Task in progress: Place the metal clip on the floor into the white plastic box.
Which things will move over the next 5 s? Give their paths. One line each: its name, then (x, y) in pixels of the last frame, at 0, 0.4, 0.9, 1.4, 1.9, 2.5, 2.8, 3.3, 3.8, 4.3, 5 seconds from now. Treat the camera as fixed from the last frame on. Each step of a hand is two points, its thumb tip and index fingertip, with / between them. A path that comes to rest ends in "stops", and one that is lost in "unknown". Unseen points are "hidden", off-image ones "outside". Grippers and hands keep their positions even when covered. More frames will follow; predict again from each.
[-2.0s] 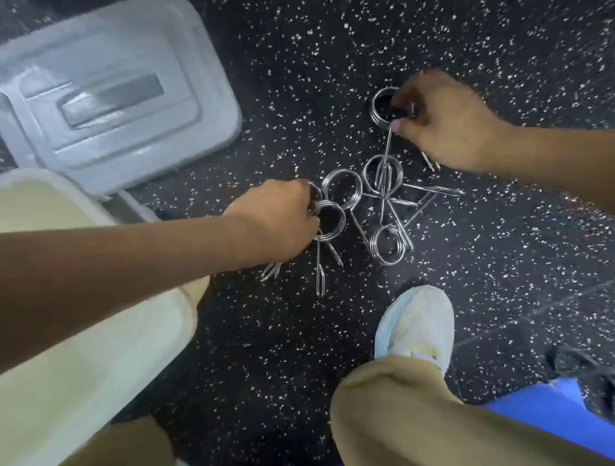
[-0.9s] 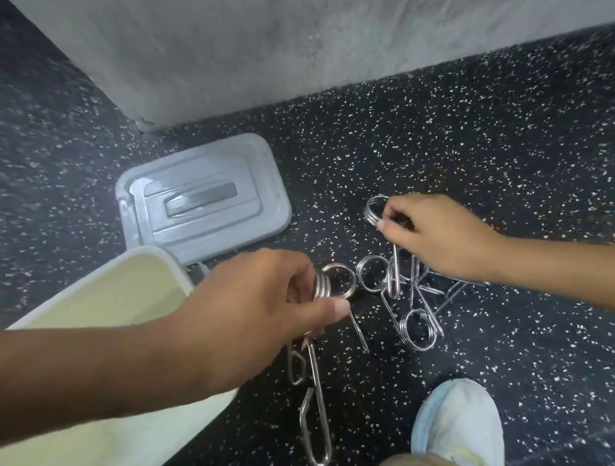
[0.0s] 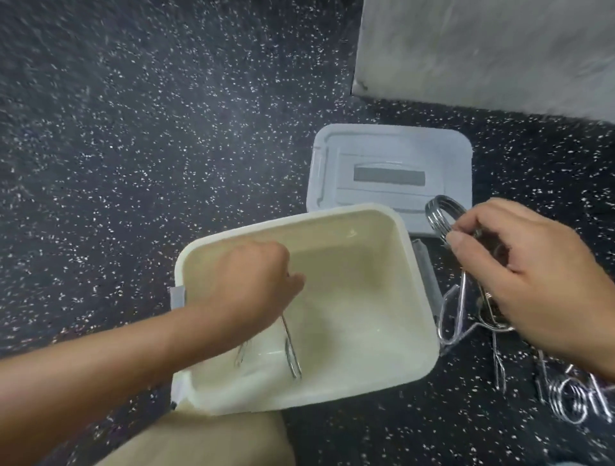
metal spring clip: (274, 322) (280, 317) (267, 304) stops
metal spring clip: (463, 264) (404, 271) (328, 294) (329, 297) (340, 284) stops
metal spring clip: (495, 330) (495, 330) (495, 330) (495, 330) (495, 330) (495, 330) (495, 330) (495, 330) (497, 338) (520, 359) (598, 375)
metal spring clip: (552, 342) (552, 342) (552, 342) (552, 342) (552, 342) (552, 342) (552, 342) (553, 328) (536, 327) (527, 330) (613, 313)
left hand: (297, 269)/(264, 288) (300, 272)/(278, 269) (284, 288)/(255, 308) (295, 288)/(269, 308) (327, 275)/(295, 294) (521, 332)/(461, 332) (572, 358)/(527, 360) (494, 306)/(477, 289) (508, 308)/(488, 311) (519, 318)/(504, 336) (571, 303)/(549, 327)
right hand: (451, 235)/(451, 256) (385, 252)/(396, 267) (338, 300)/(350, 298) (361, 314)/(347, 301) (356, 297)/(385, 310) (604, 314)/outside outside (555, 339)/(544, 320) (522, 335)/(527, 332) (510, 334)/(523, 341) (610, 299)/(592, 320)

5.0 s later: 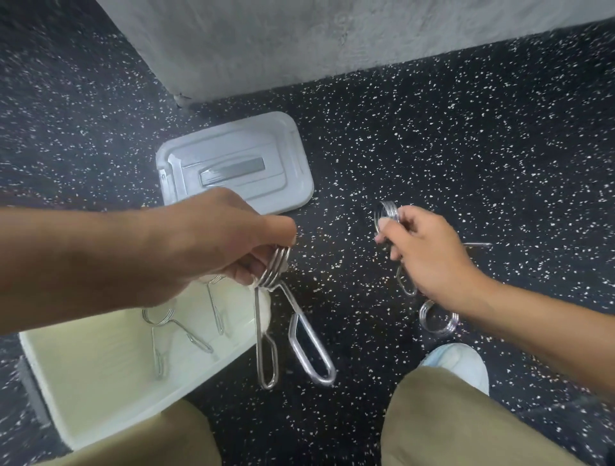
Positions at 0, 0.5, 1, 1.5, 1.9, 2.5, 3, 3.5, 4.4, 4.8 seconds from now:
metal spring clip: (277, 293) (149, 320) (153, 325) (163, 339) (157, 334) (159, 341) stops
metal spring clip: (388, 226) (309, 231) (258, 225) (193, 274) (186, 293) (213, 282) (207, 286) (213, 279) stops
metal spring clip: (411, 277) (411, 277) (411, 277) (411, 277) (411, 277) (411, 277) (411, 277) (411, 277) (411, 277) (430, 255)
left hand: (298, 240)/(288, 265) (165, 262)/(162, 286) (148, 281)/(143, 304) (159, 300)/(140, 313) (135, 304)/(125, 320) (133, 315)/(115, 328) (139, 309)/(123, 324) (173, 293)/(160, 309) (381, 320)/(355, 327) (433, 312)/(411, 310)
right hand: (382, 216)/(379, 237) (315, 189)/(306, 192) (261, 176)/(239, 188) (163, 230)/(166, 253) (179, 258)/(181, 272) (214, 261)/(210, 260) (207, 260)/(204, 262) (207, 245)/(235, 256) (434, 219)/(425, 224) (426, 239)/(419, 228)

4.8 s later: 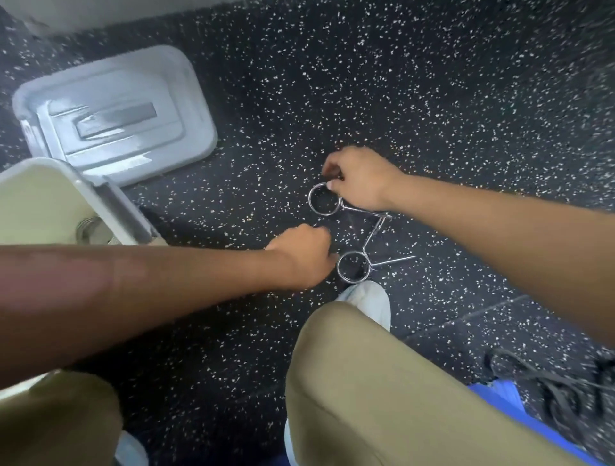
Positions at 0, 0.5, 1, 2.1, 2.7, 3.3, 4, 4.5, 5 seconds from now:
metal spring clip: (339, 200) (333, 198) (323, 190) (183, 221) (64, 239) (4, 183) (79, 255) (68, 254) (8, 261)
metal spring clip: (368, 259) (367, 260) (317, 253) outside outside outside outside outside outside
left hand: (336, 253)/(318, 254) (340, 257)/(328, 258) (288, 240)/(281, 243) outside outside/(14, 269) outside/(20, 264) outside outside outside
right hand: (330, 183)/(326, 173) (333, 183)/(331, 172) (324, 168)/(325, 169) (176, 227)/(149, 221) (10, 205)/(25, 210) outside (60, 228)/(61, 229) (77, 222)/(74, 215) outside

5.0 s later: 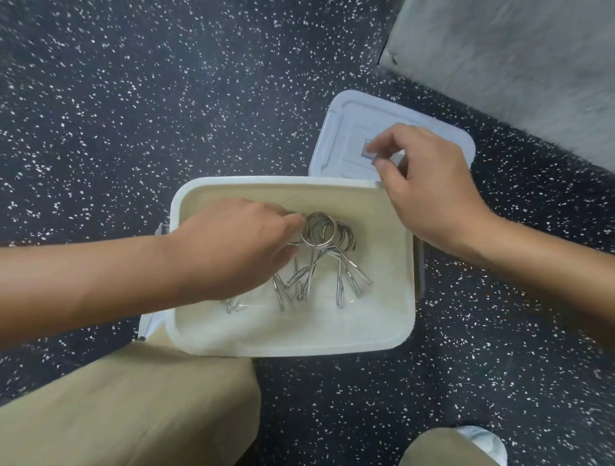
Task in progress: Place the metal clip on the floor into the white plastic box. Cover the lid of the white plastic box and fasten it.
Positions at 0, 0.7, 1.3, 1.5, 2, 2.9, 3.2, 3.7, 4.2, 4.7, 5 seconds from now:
pale gray plastic lid with handle: (394, 159) (393, 159) (441, 117) (441, 97) (344, 223) (292, 275) (293, 272) (298, 262) stops
left hand: (299, 244)/(285, 236) (308, 225)/(289, 224) (304, 203)/(299, 195) (279, 214)/(278, 204) (209, 231)/(170, 237) (204, 240)/(177, 240) (200, 250)/(173, 243) (206, 242)/(167, 242) (232, 234)/(197, 182) (327, 295)/(340, 226) (324, 292)/(337, 226)
right hand: (385, 157)/(371, 151) (407, 160)/(407, 150) (431, 119)/(451, 86) (432, 96)/(454, 59) (341, 233)/(354, 208) (299, 283)/(306, 263) (302, 271)/(306, 265) (384, 263)/(401, 249) (385, 260)/(393, 286) (389, 259)/(424, 281) (389, 272)/(418, 272)

